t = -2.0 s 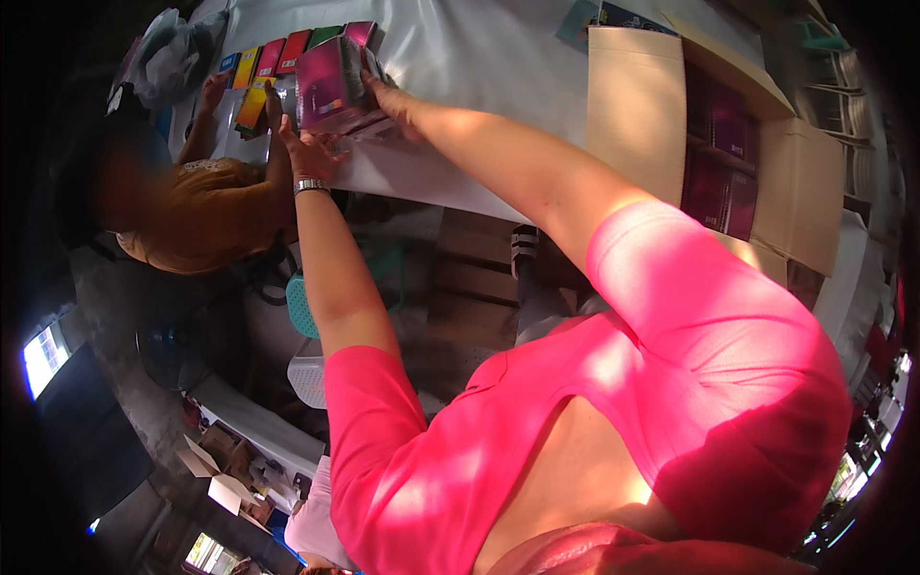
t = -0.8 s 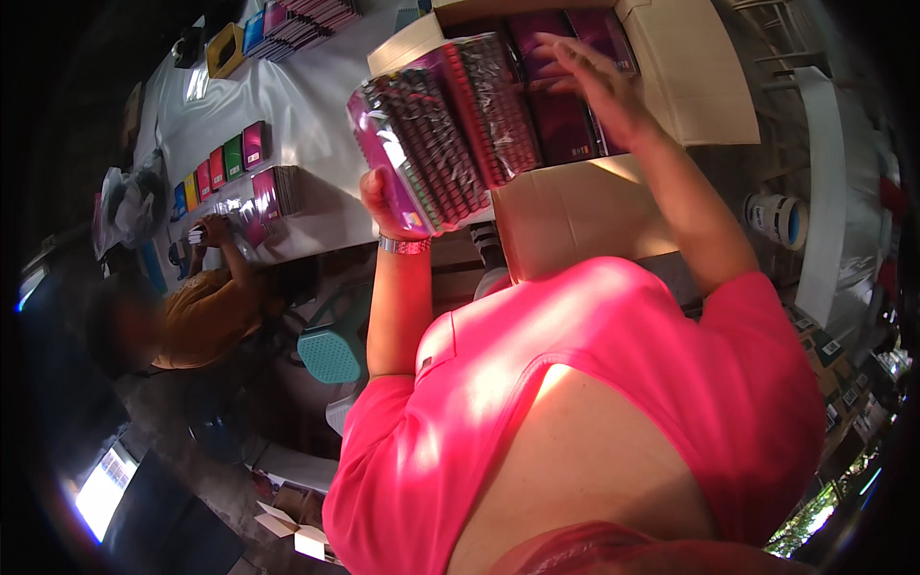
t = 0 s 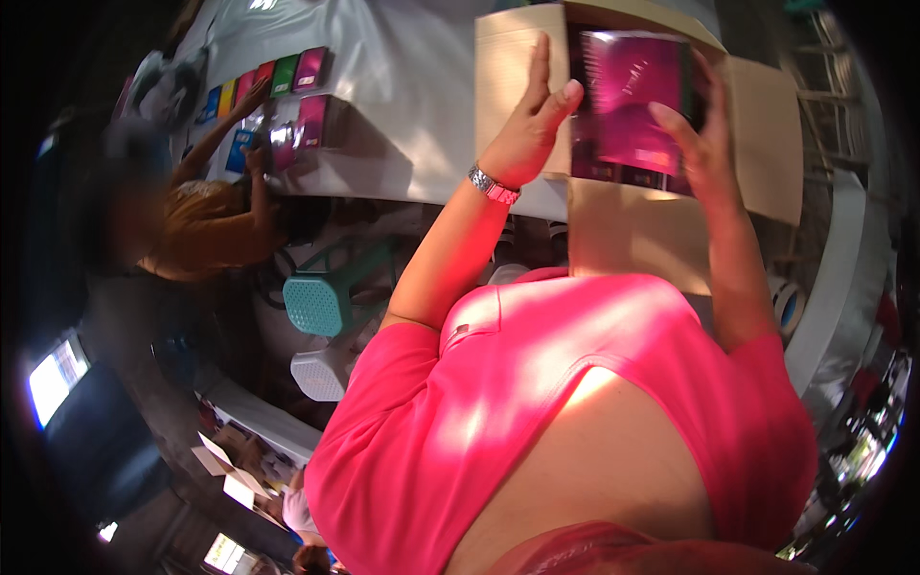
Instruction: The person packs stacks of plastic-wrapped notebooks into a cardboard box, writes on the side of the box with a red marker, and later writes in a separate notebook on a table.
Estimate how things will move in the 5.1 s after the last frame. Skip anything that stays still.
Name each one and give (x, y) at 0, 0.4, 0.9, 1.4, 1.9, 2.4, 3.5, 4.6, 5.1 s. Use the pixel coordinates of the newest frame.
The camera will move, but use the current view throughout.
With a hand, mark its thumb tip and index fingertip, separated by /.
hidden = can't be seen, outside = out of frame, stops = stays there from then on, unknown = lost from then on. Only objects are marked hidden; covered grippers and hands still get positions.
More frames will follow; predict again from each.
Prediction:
large wrapped stack of magenta notebooks: (635, 101) (665, 151) (671, 156) (641, 141) stops
wrapped pack of magenta notebooks: (285, 145) (285, 145) (294, 154) (360, 95) (696, 157) (691, 149) stops
wrapped pack of purple notebooks: (316, 121) (316, 121) (316, 121) (316, 121) (324, 111) (541, 43) (574, 36) stops
wrapped pack of purple notebooks: hidden hidden hidden hidden hidden (336, 93) (632, 18) (648, 59) (648, 59)
left hand: (573, 84)/(540, 38) (309, 153)/(299, 162) (317, 158)/(286, 180) (389, 133)/(358, 106) (343, 128)/(299, 116) (507, 82)/(482, 28) (500, 30)/(520, 8) (707, 97)/(693, 64) (560, 48)/(522, 11)
right hand: (653, 108)/(695, 55) (656, 152)/(687, 147) (678, 146)/(702, 129) (415, 120)/(450, 38) (710, 152)/(734, 131) (587, 50)/(629, 5) (628, 26)/outside (710, 122)/(709, 120) (642, 48)/(635, 36)

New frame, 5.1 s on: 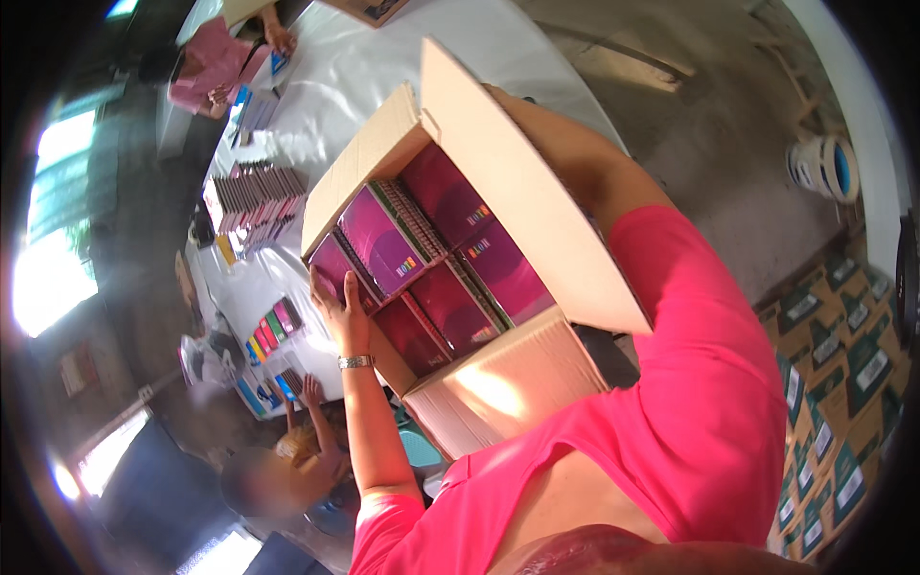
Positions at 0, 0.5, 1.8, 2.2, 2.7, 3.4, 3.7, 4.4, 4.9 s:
cardboard box: (434, 266) (422, 266) (460, 268) (460, 271) (465, 269) (469, 266) (467, 264) (467, 261) (455, 248)
red marker: hidden hidden (310, 203) (311, 201) (313, 200) (313, 199) (314, 196) (302, 187) (569, 58)
left hand: (350, 273)/(309, 266) (249, 268)/(265, 233) (367, 281)/(354, 266) (366, 282)/(352, 268) (368, 280)/(355, 265) (367, 281)/(355, 266) (366, 280)/(355, 265) (361, 281)/(351, 265) (345, 288)/(343, 267)
right hand: (459, 106)/(446, 99) (461, 58)/(464, 49) (310, 242)/(320, 228) (313, 237)/(320, 229) (306, 236)/(318, 223) (309, 236)/(322, 224) (311, 232)/(323, 223) (279, 208)/(292, 204) (584, 72)/(574, 60)

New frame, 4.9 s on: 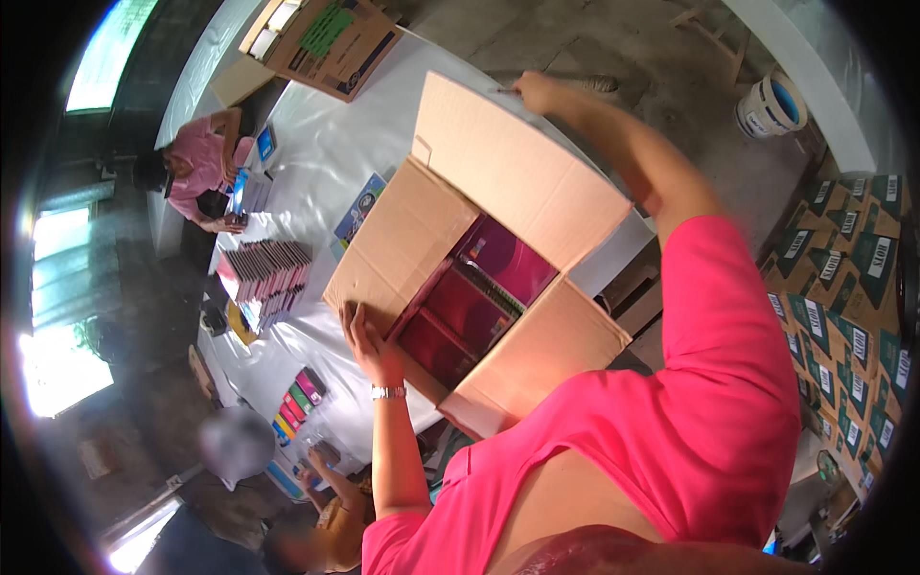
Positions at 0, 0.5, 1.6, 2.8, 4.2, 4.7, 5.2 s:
cardboard box: (457, 273) (450, 294) (480, 249) (383, 222) hidden hidden hidden
red marker: (507, 91) hidden (337, 290) (724, 357) (612, 486) (640, 481) (654, 508)
blue tape dispenser: hidden hidden hidden (520, 166) hidden (618, 166) (776, 299)
left hand: (367, 325)/(362, 306) (363, 333)/(357, 317) (384, 297)/(349, 297) (303, 218)/(287, 198) (603, 179)/(592, 156) (699, 224)/(701, 205) (767, 319)/(772, 306)
right hand: (522, 98)/(512, 92) (479, 152)/(480, 142) (332, 278)/(333, 264) (707, 356)/(711, 361) (598, 482)/(603, 478) (635, 472)/(629, 479) (650, 500)/(646, 503)

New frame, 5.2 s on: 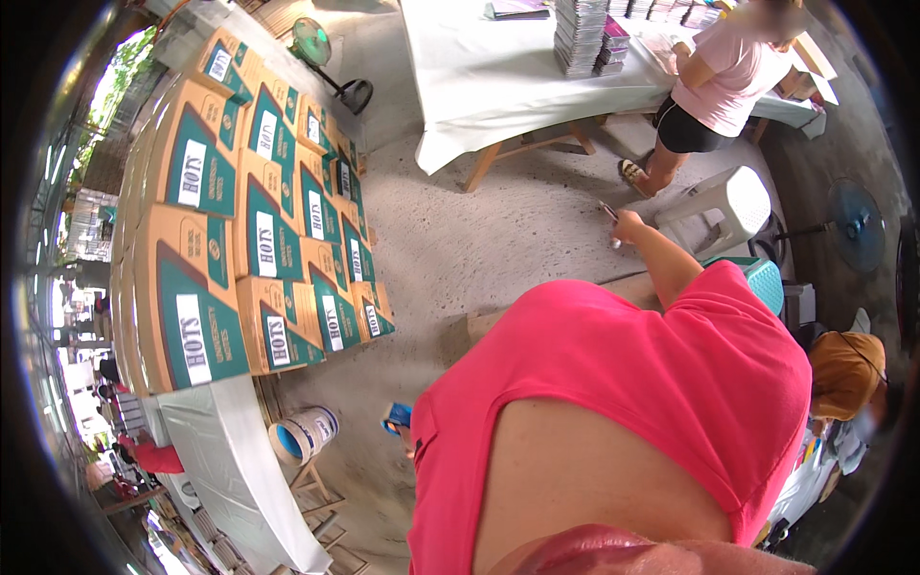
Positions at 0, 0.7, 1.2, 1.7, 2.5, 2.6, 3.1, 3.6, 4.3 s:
red marker: (609, 213) (530, 108) (530, 59) (542, 68) (528, 2) (505, 2) (508, 8) (495, 14) outside
blue tape dispenser: (398, 420) (370, 170) (401, 95) (497, 60) (504, 66) stops
lilac spiral notebook with binder clip: (517, 7) (517, 7) (517, 7) (517, 7) outside outside (474, 11) (473, 12) (488, 13)
left hand: (414, 407)/(403, 411) (374, 186)/(367, 181) (394, 109)/(394, 102) (486, 63)/(492, 67) outside outside (454, 19)/(452, 22) stops
right hand: (612, 238)/(617, 228) (517, 115)/(532, 114) (532, 68)/(537, 62) (539, 76)/(552, 67) (524, 5)/(527, 1) (503, 7)/(507, 1) (503, 11)/(515, 6) (494, 18)/(496, 12) outside

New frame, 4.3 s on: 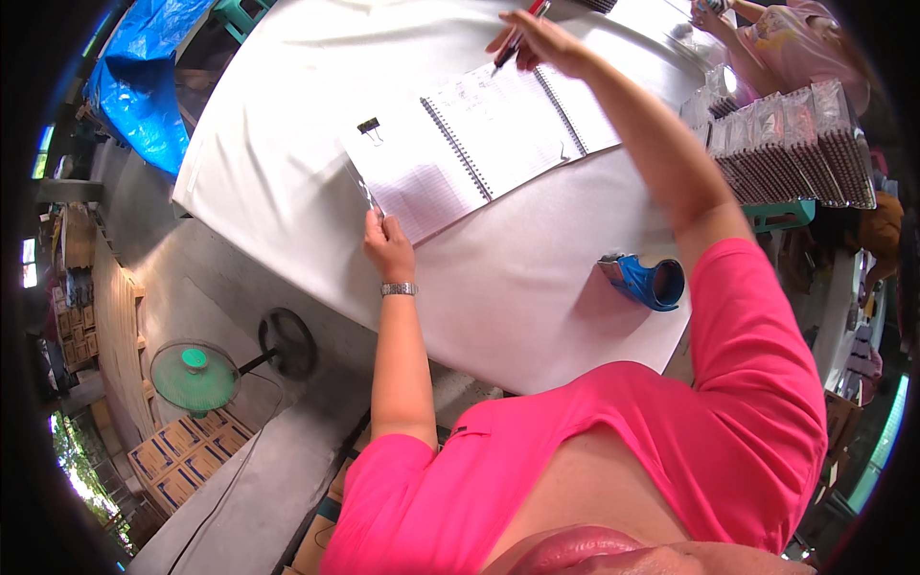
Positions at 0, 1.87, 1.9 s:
red marker: (519, 36) (614, 92) (639, 110)
lilac spiral notebook with binder clip: (453, 151) (405, 130) (429, 122)
black spiral notebook with rainbow ring: (582, 108) (529, 126) (529, 126)
left hand: (386, 216)/(386, 217) (394, 145)/(388, 127) (407, 127)/(404, 112)
right hand: (501, 17)/(490, 50) (624, 128)/(629, 121) (639, 141)/(645, 131)

